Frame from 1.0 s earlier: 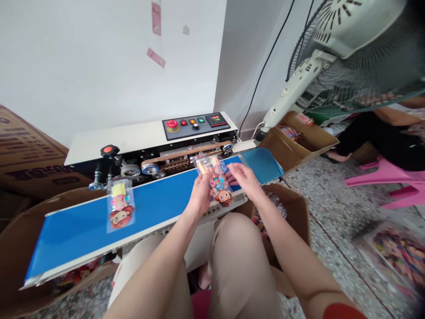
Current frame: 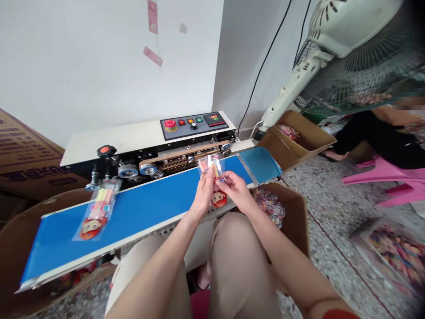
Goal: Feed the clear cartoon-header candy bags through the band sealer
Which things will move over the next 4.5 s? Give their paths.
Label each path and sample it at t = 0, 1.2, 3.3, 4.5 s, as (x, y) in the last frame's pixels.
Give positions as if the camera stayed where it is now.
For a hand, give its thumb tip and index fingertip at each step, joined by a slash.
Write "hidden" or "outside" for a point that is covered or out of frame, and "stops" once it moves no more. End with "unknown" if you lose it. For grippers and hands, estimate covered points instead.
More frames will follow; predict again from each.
small stack of cartoon candy bags: (215, 181) (191, 189) hidden hidden
left hand: (214, 169)/(221, 174) (241, 188)/(237, 187) (241, 203)/(241, 198) (246, 195)/(243, 185)

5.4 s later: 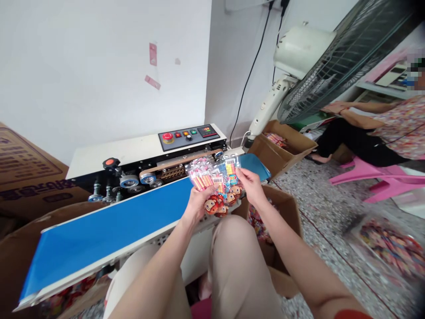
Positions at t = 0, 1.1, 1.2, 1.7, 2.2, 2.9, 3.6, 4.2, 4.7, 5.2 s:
bunch of cartoon candy bags: (209, 184) (207, 184) (202, 183) (207, 183) (200, 181) (200, 180) (209, 181) (204, 181) stops
clear candy bag with brown-haired cartoon: (232, 175) (184, 186) (184, 186) (184, 186) (184, 186) hidden hidden hidden hidden hidden
clear cartoon candy bag: hidden hidden (221, 179) (225, 171) (216, 175) hidden hidden hidden hidden hidden
clear candy bag with brown-haired cartoon: hidden hidden hidden hidden (240, 167) (218, 185) (218, 185) hidden hidden hidden
clear candy bag with brown-haired cartoon: hidden hidden hidden hidden hidden (234, 166) (192, 183) (142, 203) (142, 203) hidden
clear candy bag with red-haired cartoon: hidden hidden hidden hidden hidden hidden hidden (231, 168) (221, 186) (221, 186)
left hand: (219, 186)/(216, 181) (214, 180)/(210, 177) (212, 179)/(208, 177) (221, 186)/(216, 179) (214, 182)/(209, 180) (213, 180)/(208, 176) (219, 183)/(215, 177) (214, 181)/(210, 176) stops
right hand: (237, 171)/(233, 175) (221, 173)/(225, 176) (227, 168)/(230, 173) (233, 160)/(234, 165) (244, 158)/(246, 163) (234, 163)/(237, 167) (222, 169)/(219, 171) (232, 159)/(232, 164) unknown

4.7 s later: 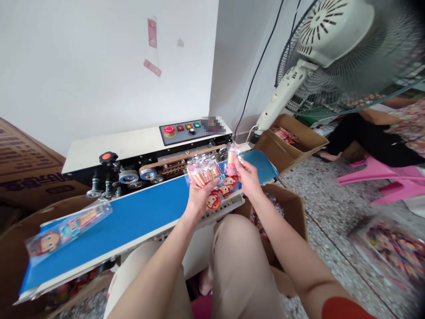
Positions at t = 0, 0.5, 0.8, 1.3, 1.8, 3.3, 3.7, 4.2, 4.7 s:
clear candy bag with brown-haired cartoon: hidden hidden (230, 170) (224, 184) (224, 184) hidden hidden hidden hidden
clear candy bag with brown-haired cartoon: hidden hidden hidden hidden hidden hidden (239, 166) (201, 180) (154, 197)
left hand: (219, 180)/(214, 174) (217, 178)/(213, 172) (218, 179)/(212, 176) (217, 179)/(212, 175) (219, 181)/(214, 177) (213, 176)/(212, 174) (213, 175)/(210, 178) (211, 175)/(209, 175) (208, 172)/(205, 175)

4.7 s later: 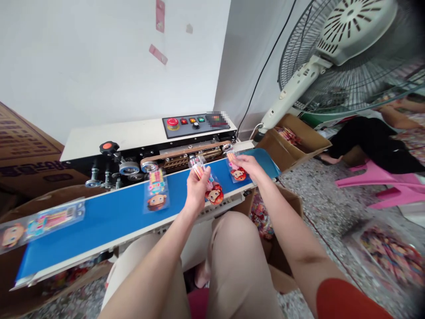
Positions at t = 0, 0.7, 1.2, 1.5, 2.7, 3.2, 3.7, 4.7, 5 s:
bunch of cartoon candy bags: (209, 182) (241, 164) (206, 171) (206, 171) hidden hidden hidden hidden hidden
clear candy bag with red-haired cartoon: (236, 167) (172, 188) (172, 188) hidden hidden hidden hidden hidden hidden
left hand: (212, 168)/(208, 170) (211, 165)/(214, 166) (220, 169)/(218, 171) (225, 177)/(222, 176) (239, 190)/(239, 189) unknown
right hand: (234, 160)/(237, 161) (234, 162)/(240, 165) (283, 192)/(281, 194) unknown

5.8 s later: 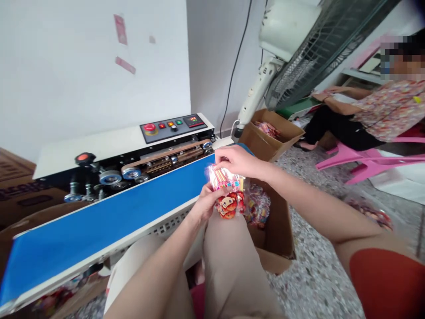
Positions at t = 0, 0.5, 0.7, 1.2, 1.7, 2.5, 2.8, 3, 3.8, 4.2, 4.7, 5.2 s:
bunch of red-haired cartoon candy bags: (226, 190) (199, 174) (193, 175) (191, 174) (191, 176) (191, 176) (190, 176) (191, 176) (193, 178) (195, 178) (197, 179) (194, 180)
clear candy bag with red-haired cartoon: hidden (215, 175) (221, 169) (217, 160) (168, 174) (168, 174) (168, 174) hidden hidden hidden hidden hidden
clear candy bag with red-haired cartoon: hidden hidden hidden hidden (216, 155) (172, 172) (172, 172) (172, 172) hidden hidden hidden hidden
clear candy bag with red-haired cartoon: hidden hidden hidden hidden hidden (206, 165) (207, 165) (223, 157) (167, 182) (167, 182) (167, 182) hidden
clear candy bag with red-haired cartoon: hidden hidden hidden hidden hidden hidden hidden hidden (223, 157) (211, 180) stops
left hand: (231, 189)/(229, 181) (204, 176)/(200, 174) (201, 175)/(198, 175) (198, 173)/(194, 171) (196, 173)/(194, 170) (199, 172)/(196, 169) (197, 172)/(194, 170) (195, 172)/(191, 170) (199, 172)/(196, 172) (200, 173)/(195, 168) (200, 173)/(197, 169) (199, 174)/(194, 172)
right hand: (216, 163)/(222, 165) (220, 170)/(219, 178) (231, 158)/(226, 161) (218, 148)/(218, 152) (224, 149)/(223, 151) (211, 160)/(209, 166) (216, 158)/(214, 164) (228, 151)/(226, 156) (221, 155)/(224, 159) (213, 155)/(212, 156) (211, 163)/(213, 167) (230, 155)/(229, 156)

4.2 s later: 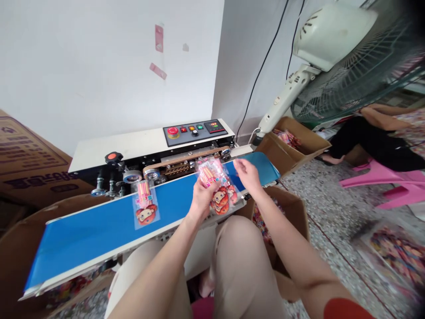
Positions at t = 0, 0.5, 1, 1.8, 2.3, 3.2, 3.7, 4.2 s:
bunch of red-haired cartoon candy bags: (214, 186) (216, 186) (213, 188) (216, 187) (215, 185) (214, 186) (215, 193) (225, 184)
clear candy bag with red-haired cartoon: hidden hidden (245, 168) (179, 190) (179, 190) hidden hidden hidden
clear candy bag with red-haired cartoon: hidden hidden hidden (240, 173) (205, 185) (113, 217) (113, 217) hidden
clear candy bag with red-haired cartoon: hidden hidden hidden hidden hidden hidden (237, 168) (193, 179)
left hand: (221, 181)/(215, 175) (221, 182)/(216, 176) (219, 182)/(213, 179) (220, 181)/(215, 178) (217, 179)/(213, 175) (226, 182)/(219, 180) (211, 172)/(213, 178) unknown
right hand: (233, 163)/(231, 163) (232, 172)/(232, 175) (249, 163)/(247, 164) (244, 163)/(242, 168) (226, 168)/(224, 172) (221, 178)/(219, 180) (239, 159)/(239, 164) (225, 182)/(225, 181)

